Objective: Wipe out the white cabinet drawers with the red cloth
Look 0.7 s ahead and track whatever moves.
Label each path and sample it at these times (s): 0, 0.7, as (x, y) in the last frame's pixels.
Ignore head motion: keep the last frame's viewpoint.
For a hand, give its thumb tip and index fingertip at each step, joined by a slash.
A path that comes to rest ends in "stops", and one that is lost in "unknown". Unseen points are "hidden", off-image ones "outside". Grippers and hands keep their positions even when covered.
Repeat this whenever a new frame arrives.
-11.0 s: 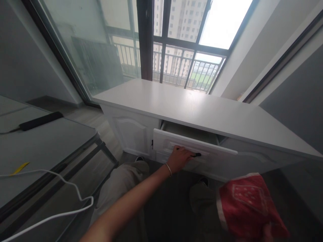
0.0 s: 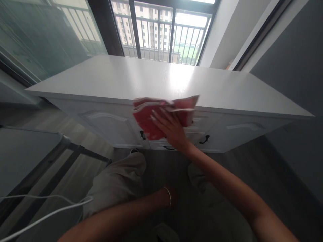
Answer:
red cloth: (163, 116) (212, 126)
right hand: (167, 129)/(158, 122) (214, 133)/(205, 126)

